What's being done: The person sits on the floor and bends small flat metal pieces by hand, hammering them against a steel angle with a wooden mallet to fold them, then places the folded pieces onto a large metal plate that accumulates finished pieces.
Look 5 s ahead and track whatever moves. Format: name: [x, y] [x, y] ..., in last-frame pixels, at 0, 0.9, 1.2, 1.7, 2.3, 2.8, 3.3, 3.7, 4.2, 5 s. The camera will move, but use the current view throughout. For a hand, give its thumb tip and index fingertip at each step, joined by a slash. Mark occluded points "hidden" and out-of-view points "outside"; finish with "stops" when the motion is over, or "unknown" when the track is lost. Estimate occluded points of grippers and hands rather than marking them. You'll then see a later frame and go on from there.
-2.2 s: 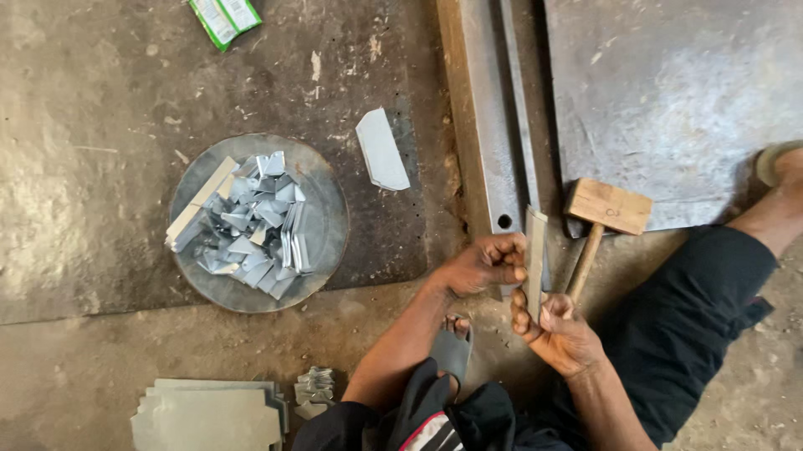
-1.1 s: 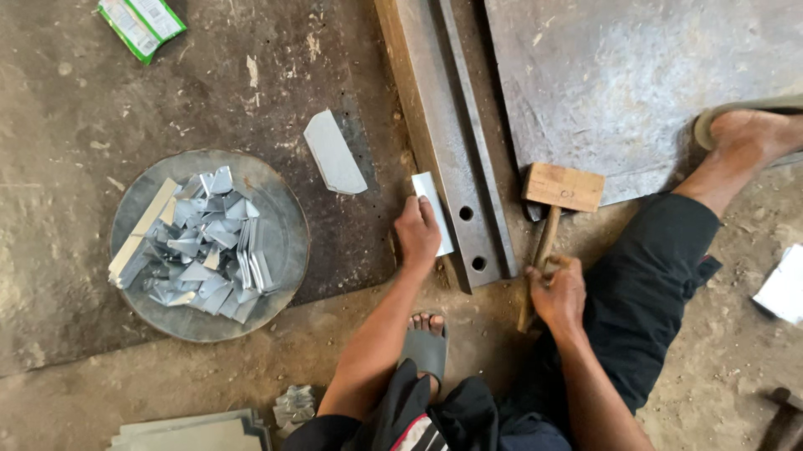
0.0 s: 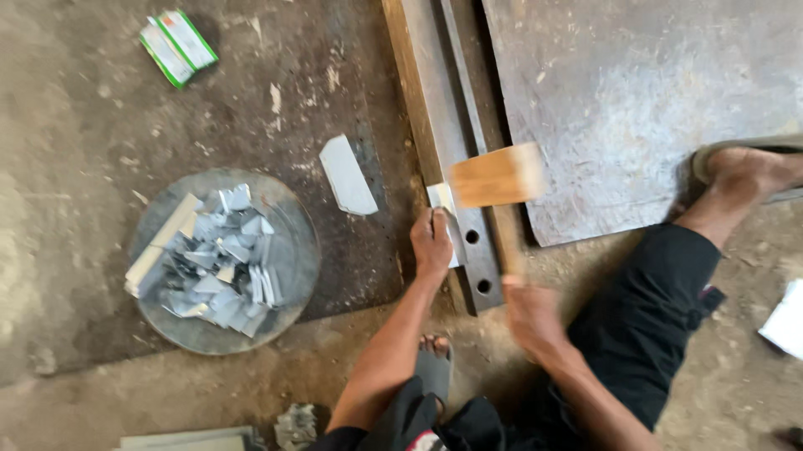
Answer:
wooden mallet: [499, 194] [504, 263] [725, 280] [622, 257] [658, 249] [518, 219] [565, 185] [572, 226] stops
folded metal strip: [448, 225] [445, 225] [446, 225] [447, 224] [447, 228] [443, 227] [446, 228] [500, 313] [473, 287] [449, 280]
left hand: [439, 210]/[442, 219] [434, 212]/[438, 224] [435, 212]/[438, 226] [437, 212]/[440, 220] [439, 213]/[439, 224] [436, 214]/[441, 221] [438, 215]/[442, 222] [477, 306]/[482, 315] [443, 254]/[441, 250] [420, 256]/[434, 270]
right hand: [505, 272]/[510, 295] [527, 346]/[523, 372] [592, 343]/[569, 348] [550, 320]/[536, 335] [563, 321]/[545, 345] [519, 296]/[523, 318] [537, 265]/[525, 288] [524, 306]/[514, 310] [509, 308]/[499, 305] [472, 308]/[470, 302]

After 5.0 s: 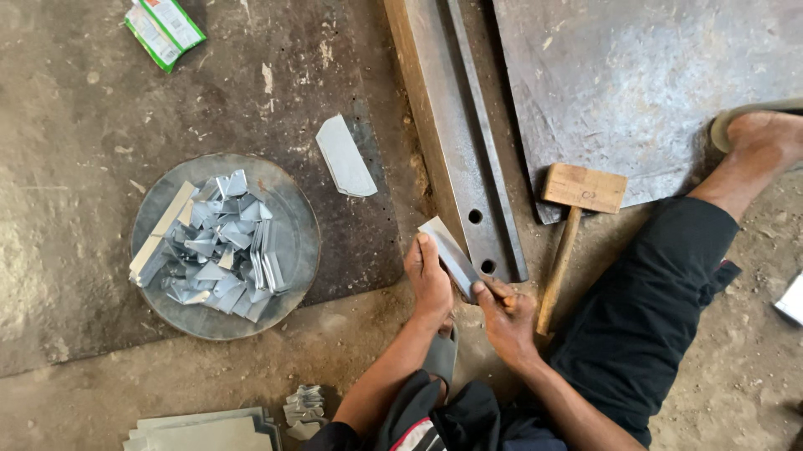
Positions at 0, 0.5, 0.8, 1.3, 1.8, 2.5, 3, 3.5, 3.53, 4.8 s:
wooden mallet: [580, 202] [581, 202] [561, 197] [588, 192] [532, 202] [565, 245] [741, 231] [524, 190] [548, 183] [557, 225]
folded metal strip: [453, 259] [450, 222] [452, 215] [453, 214] [452, 212] [451, 210] [453, 210] [453, 208] [453, 208] [461, 239]
left hand: [422, 236]/[437, 250] [432, 189]/[438, 205] [437, 184]/[451, 195] [437, 181]/[444, 201] [434, 182]/[443, 199] [432, 180]/[441, 195] [434, 178]/[441, 195] [437, 177]/[444, 192] [437, 177]/[445, 191] [462, 218]/[468, 228]
right hand: [476, 287]/[474, 281] [543, 268]/[563, 266] [547, 279]/[545, 299] [530, 271]/[526, 298] [537, 297]/[534, 321] [534, 336]/[529, 360] [588, 288]/[558, 301] [547, 260]/[533, 280] [555, 259]/[538, 277] [562, 272]/[538, 286]

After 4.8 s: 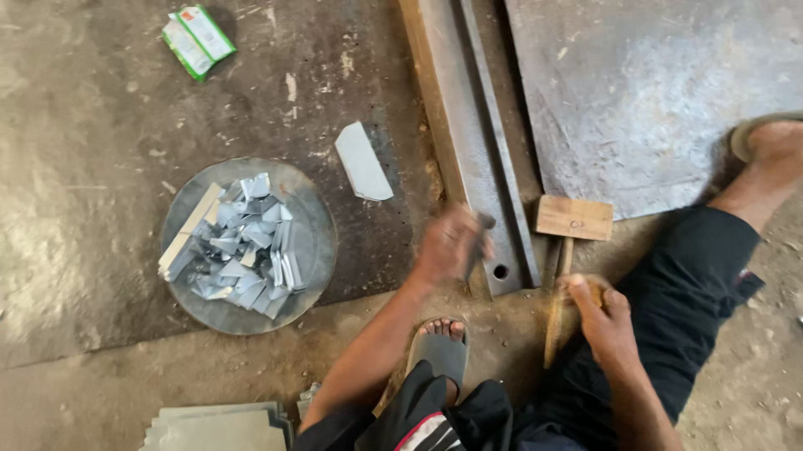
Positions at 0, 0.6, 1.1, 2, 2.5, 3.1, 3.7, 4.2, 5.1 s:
wooden mallet: [572, 232] [572, 232] [570, 236] [561, 256] [538, 230] [552, 228] [541, 231] [521, 233] [483, 208]
folded metal strip: [474, 244] [485, 330] [441, 241] [450, 228] [453, 227] [447, 228] [448, 231] [437, 232] [479, 222]
left hand: [476, 224]/[481, 233] [476, 323]/[482, 321] [439, 242]/[442, 236] [446, 228]/[458, 214] [448, 231]/[461, 215] [447, 228]/[458, 215] [448, 230]/[458, 215] [413, 235]/[417, 238] [454, 223]/[463, 219]
right hand: [576, 280]/[551, 294] [509, 326]/[515, 339] [542, 295]/[559, 297] [522, 302]/[515, 303] [538, 314]/[535, 340] [543, 306]/[538, 328] [541, 295]/[539, 332] [532, 300]/[538, 324] [516, 281]/[525, 296]

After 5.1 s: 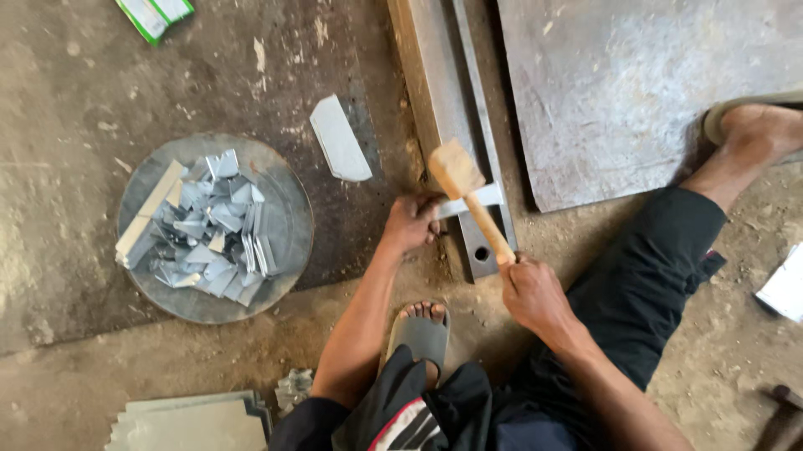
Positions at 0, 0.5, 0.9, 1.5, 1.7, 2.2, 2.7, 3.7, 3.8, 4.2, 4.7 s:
wooden mallet: [465, 189] [512, 227] [500, 218] [571, 210] [575, 209] [575, 209] [575, 209] [502, 245] [489, 222] [544, 200] [556, 203]
folded metal strip: [459, 204] [452, 206] [448, 204] [470, 216] [491, 251] [466, 258] [447, 268] [431, 216] [429, 217] [429, 214] [326, 240]
left hand: [435, 205]/[443, 201] [436, 206]/[442, 199] [433, 207]/[439, 199] [439, 232]/[443, 234] [454, 256]/[461, 256] [447, 250]/[460, 247] [463, 260]/[474, 249] [433, 203]/[435, 198] [433, 205]/[435, 197] [435, 206]/[432, 191] [335, 234]/[314, 227]
right hand: [497, 263]/[505, 277] [525, 298]/[522, 312] [525, 295]/[527, 316] [547, 262]/[569, 251] [528, 259]/[534, 237] [501, 267]/[496, 272] [481, 271]/[476, 276] [510, 306]/[505, 305] [500, 300]/[506, 319] [545, 270]/[528, 295] [533, 263]/[531, 280]

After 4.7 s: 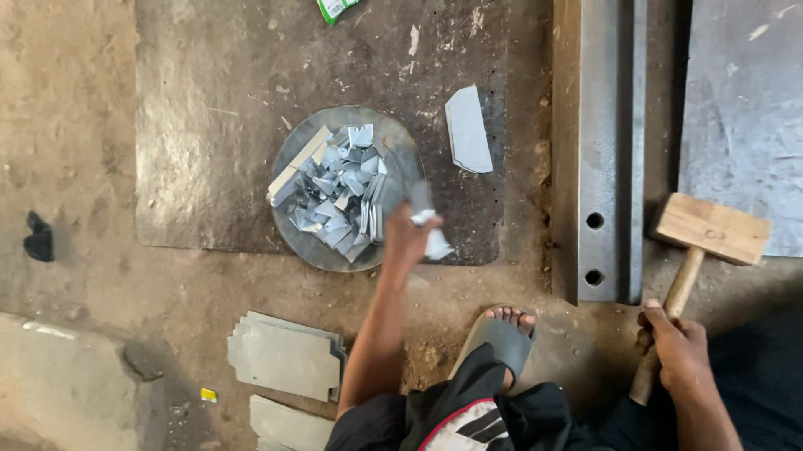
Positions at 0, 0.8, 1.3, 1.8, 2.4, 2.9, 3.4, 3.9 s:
wooden mallet: [703, 246] [698, 243] [732, 232] stops
bunch of flat metal blanks: [468, 130] [468, 130] [468, 130] [461, 130] [562, 233] [594, 293] [636, 311] [602, 309]
small bunch of flat metal blanks: hidden hidden hidden hidden hidden hidden [571, 284] [562, 263]
left hand: [437, 220]/[420, 208] [383, 206]/[371, 187] [487, 145]/[454, 113] [465, 153]/[434, 107] [558, 254]/[568, 242] [581, 304]/[588, 295] [568, 286]/[579, 276] [568, 288]/[577, 276]
right hand: [649, 305]/[641, 323] [636, 304]/[633, 322] [671, 314]/[706, 304] [647, 331]/[656, 322] [627, 311]/[619, 300] [597, 306]/[601, 302] [617, 306]/[615, 296] [598, 309]/[593, 306]

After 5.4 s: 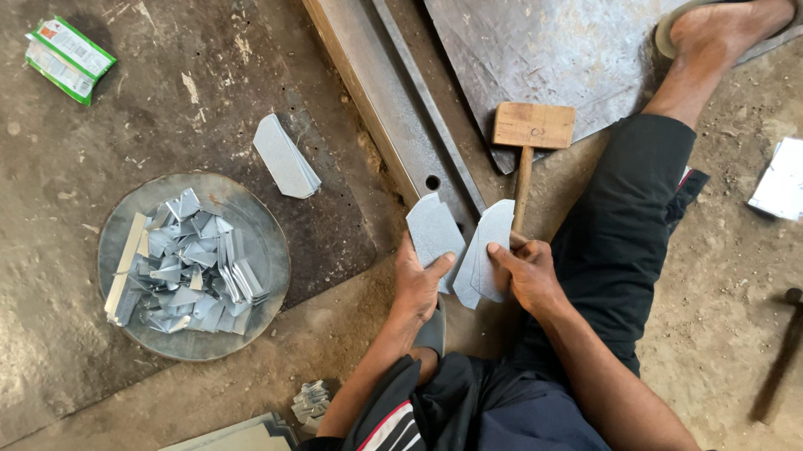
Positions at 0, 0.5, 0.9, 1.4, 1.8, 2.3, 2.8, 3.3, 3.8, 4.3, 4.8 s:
wooden mallet: [531, 142] [531, 142] [531, 142] [531, 142] [531, 142] [531, 142] [531, 142] [531, 142] [531, 142] [538, 140] [464, 142]
bunch of flat metal blanks: [487, 253] [477, 254] [484, 253] [478, 256] [388, 229] [354, 235] [355, 241] [388, 234] [429, 229] [411, 192] [412, 171]
small bunch of flat metal blanks: [435, 238] [431, 237] [415, 235] [300, 174] stops
left hand: [452, 253]/[431, 223] [459, 252]/[441, 227] [413, 231]/[418, 227] [286, 176]/[259, 170] [399, 255]/[385, 236] [340, 261]/[336, 250] [346, 257]/[340, 250] [394, 247]/[394, 247] [409, 209]/[418, 223] [392, 174]/[400, 190] [390, 154]/[405, 166]
right hand: [491, 246]/[488, 242] [481, 254]/[475, 247] [495, 251]/[490, 247] [486, 253]/[481, 247] [399, 236]/[397, 229] [403, 247]/[391, 223] [392, 258]/[391, 251] [404, 253]/[409, 249] [441, 244]/[446, 240] [520, 206]/[534, 208] [491, 225]/[496, 246]

